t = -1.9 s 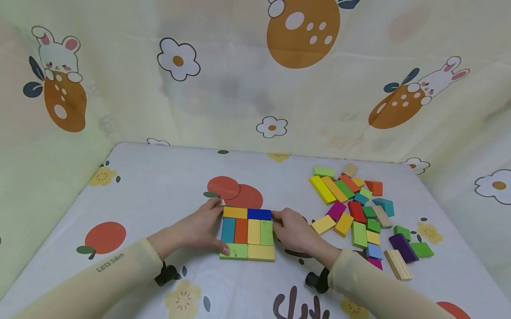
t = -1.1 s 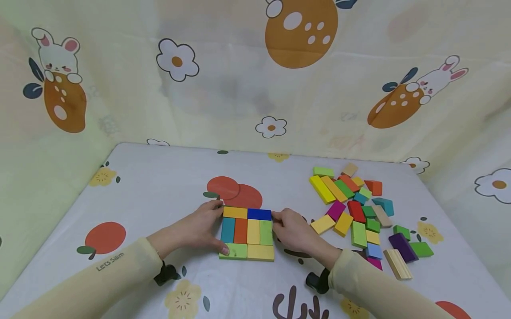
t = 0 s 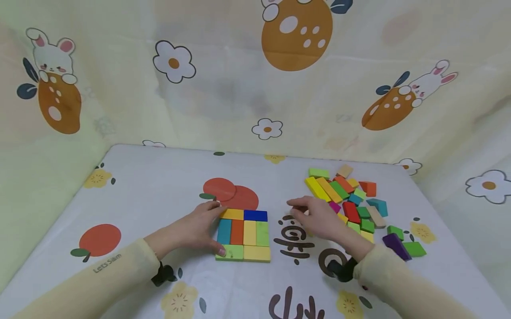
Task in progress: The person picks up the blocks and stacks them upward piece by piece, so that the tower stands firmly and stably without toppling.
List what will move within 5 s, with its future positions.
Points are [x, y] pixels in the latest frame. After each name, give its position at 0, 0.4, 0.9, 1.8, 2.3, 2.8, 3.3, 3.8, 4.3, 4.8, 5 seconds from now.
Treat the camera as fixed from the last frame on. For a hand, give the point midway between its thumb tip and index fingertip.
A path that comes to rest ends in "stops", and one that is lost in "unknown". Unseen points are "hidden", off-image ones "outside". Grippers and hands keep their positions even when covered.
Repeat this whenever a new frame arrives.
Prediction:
pale yellow short block: [319, 224] [317, 226] [307, 233] [288, 223] [235, 228] stops
golden yellow short block: [343, 218] [343, 218] [343, 218] [343, 218] [343, 218] [343, 218] [343, 218] [343, 218] [339, 223] [329, 230] [297, 228]
right hand: [296, 208] [327, 222] [317, 240] [296, 224] [247, 227] [243, 229] [266, 221] [329, 217] [346, 226] [335, 231] [307, 229]

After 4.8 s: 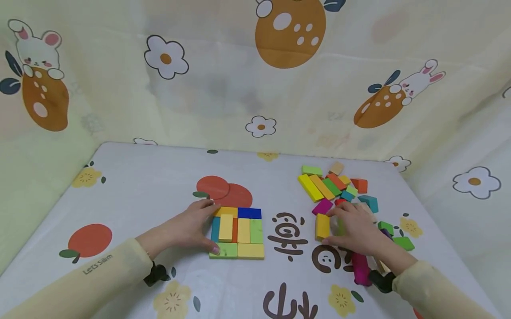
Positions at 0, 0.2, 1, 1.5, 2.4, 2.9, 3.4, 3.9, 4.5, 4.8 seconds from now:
golden yellow short block: [323, 226] [292, 225] [249, 228] stops
long bright yellow block: [310, 187] [310, 187] [310, 187] [310, 187] [310, 187] [310, 187] [293, 196] stops
right hand: [327, 228] [301, 226] [261, 229] [261, 229] [285, 204] [323, 200] [311, 198] stops

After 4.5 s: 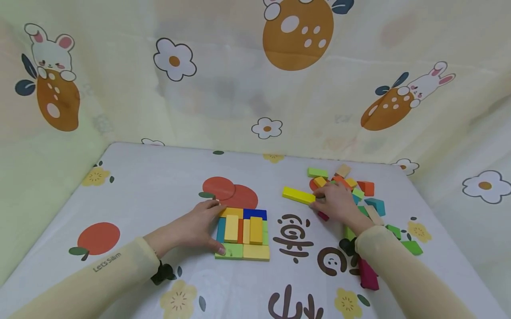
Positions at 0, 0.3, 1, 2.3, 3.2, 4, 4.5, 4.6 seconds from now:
long bright yellow block: [299, 196] [299, 196] [246, 214] stops
right hand: [318, 198] [318, 198] [271, 214] [268, 218] [264, 219] [265, 219] [267, 227] [267, 228]

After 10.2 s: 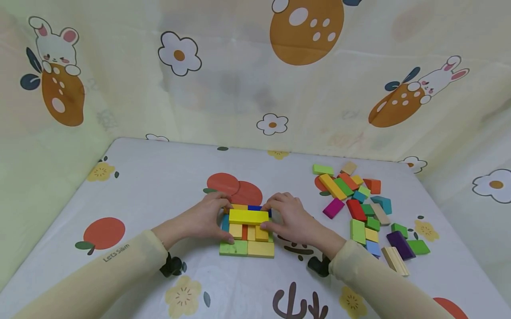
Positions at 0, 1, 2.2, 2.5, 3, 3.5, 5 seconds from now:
long orange-yellow block: [332, 187] [331, 185] [313, 191] [311, 189] [272, 205] [250, 228] [249, 229]
right hand: [269, 219] [345, 195] [330, 193] [329, 193] [296, 206] [275, 228] [275, 224]

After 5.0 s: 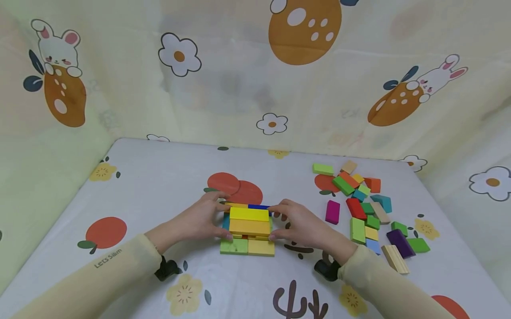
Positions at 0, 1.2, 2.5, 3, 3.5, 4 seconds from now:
right hand: [275, 223] [273, 223] [273, 222] [273, 222] [299, 206] [340, 205]

